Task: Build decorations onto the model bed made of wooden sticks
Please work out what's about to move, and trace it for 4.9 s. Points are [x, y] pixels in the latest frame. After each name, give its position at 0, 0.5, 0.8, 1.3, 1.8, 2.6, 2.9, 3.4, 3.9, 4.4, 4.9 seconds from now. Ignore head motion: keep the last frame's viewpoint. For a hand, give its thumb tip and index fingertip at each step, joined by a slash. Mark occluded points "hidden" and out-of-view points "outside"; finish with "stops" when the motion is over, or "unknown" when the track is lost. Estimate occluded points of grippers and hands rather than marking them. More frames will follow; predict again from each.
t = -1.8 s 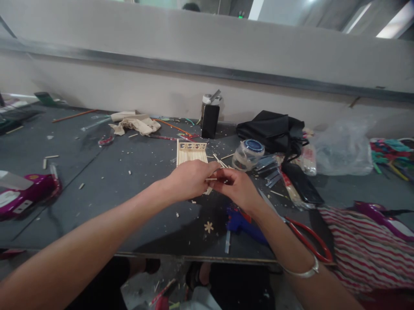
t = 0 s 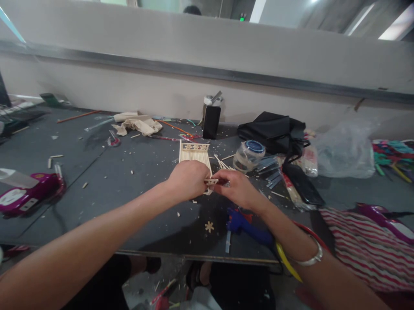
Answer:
left hand: [204, 182]/[201, 185] [207, 183]/[204, 185] [205, 181]/[204, 186] [207, 183]/[204, 185] [210, 181]/[207, 185] [208, 181]/[207, 184] [206, 180]/[208, 182] [207, 181]/[209, 184] [206, 182]/[209, 183] [207, 183]/[203, 184] [205, 183]/[200, 186]
right hand: [210, 185]/[210, 185] [209, 187]/[210, 186] [207, 184]/[212, 187] [209, 188]/[209, 183] [211, 184]/[211, 186] [216, 182]/[213, 180] [216, 182]/[212, 183] [222, 179]/[217, 180] [229, 189]/[223, 182] [211, 187]/[209, 187] [210, 186]/[210, 189]

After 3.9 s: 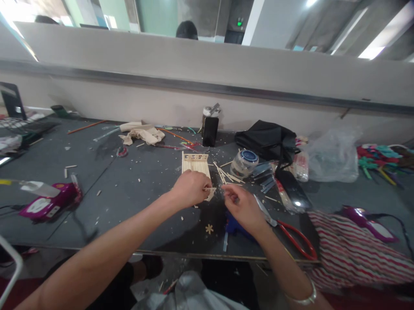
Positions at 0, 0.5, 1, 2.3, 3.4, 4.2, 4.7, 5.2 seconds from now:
wooden stick model bed: [197, 169] [196, 168] [197, 168] [197, 169] [198, 170] [198, 176] stops
left hand: [207, 190]/[209, 190] [207, 191]/[204, 191] [205, 190]/[202, 192] [204, 189]/[203, 193] [204, 190]/[202, 193] [184, 191]/[187, 192] [204, 205]/[204, 192] [178, 201]/[176, 190]
right hand: [226, 195]/[221, 189] [211, 194]/[209, 194] [210, 193]/[210, 196] [210, 190]/[209, 193] [210, 194]/[207, 193] [218, 196]/[215, 189] [211, 195]/[209, 194] [221, 196]/[219, 197]

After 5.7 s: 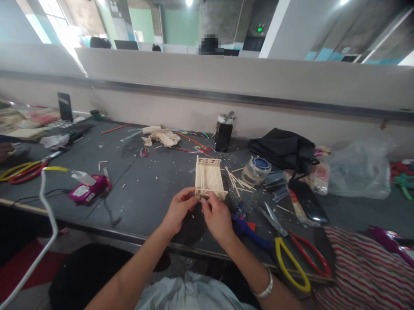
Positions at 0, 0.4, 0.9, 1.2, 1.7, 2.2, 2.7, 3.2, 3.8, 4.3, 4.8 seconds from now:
left hand: [201, 197]/[201, 190] [204, 199]/[204, 192] [205, 199]/[205, 193] [206, 199]/[207, 196] [208, 198]/[205, 194] [208, 198]/[205, 195] stops
right hand: [204, 199]/[203, 192] [206, 196]/[205, 195] [207, 197]/[208, 194] [208, 198]/[209, 194] [213, 209]/[212, 197] [208, 197]/[208, 194] [208, 194]/[208, 195] [205, 193]/[206, 194] [206, 193]/[209, 196] [205, 195]/[207, 193] [206, 193]/[211, 197]

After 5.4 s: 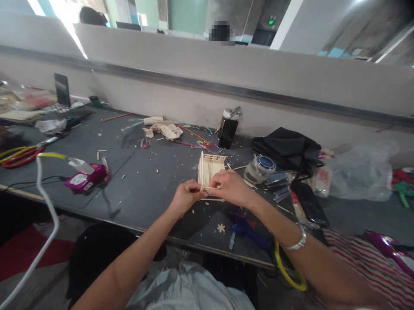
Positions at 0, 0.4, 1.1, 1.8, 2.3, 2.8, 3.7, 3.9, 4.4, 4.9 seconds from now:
left hand: [208, 194]/[207, 194] [204, 194]/[203, 185] [206, 187]/[210, 190] [205, 186]/[208, 189] [206, 188]/[209, 189] [205, 187]/[208, 190] [199, 193]/[205, 172] [202, 197]/[200, 181] [206, 195]/[202, 194] [206, 195]/[205, 192]

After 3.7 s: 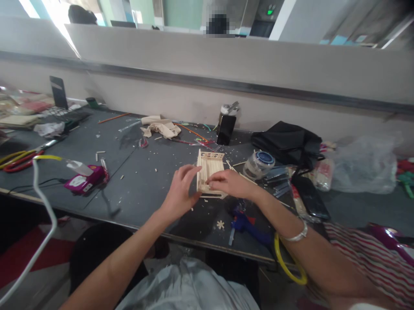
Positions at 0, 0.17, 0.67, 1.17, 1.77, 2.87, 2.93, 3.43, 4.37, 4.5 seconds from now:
left hand: [198, 191]/[203, 170] [200, 194]/[198, 179] [204, 192]/[201, 191] [205, 192]/[203, 189] [209, 191]/[209, 188] stops
right hand: [211, 184]/[208, 188] [208, 180]/[210, 189] [207, 186]/[207, 187] [208, 183]/[211, 190] [210, 187]/[208, 189] [210, 188]/[209, 189] [210, 189]/[209, 189] [210, 188]/[209, 190] [244, 230]/[244, 212] [245, 227]/[243, 209]

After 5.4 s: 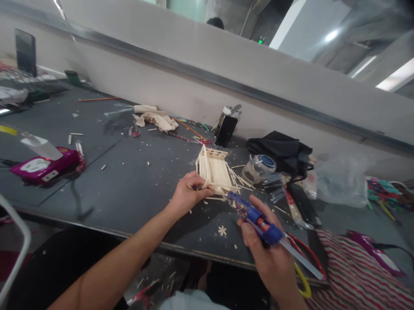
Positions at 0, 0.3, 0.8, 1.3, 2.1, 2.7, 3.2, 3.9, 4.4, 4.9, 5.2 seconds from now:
blue hot glue gun: [257, 220] [251, 217] [248, 215] [249, 214] [257, 215] [255, 213] [256, 217] [258, 224] [268, 239] [259, 232] [255, 233]
right hand: [246, 226]/[253, 199] [240, 222]/[246, 197] [238, 220]/[242, 196] [236, 219]/[239, 196] [243, 219]/[246, 198] [242, 218]/[243, 199] unknown

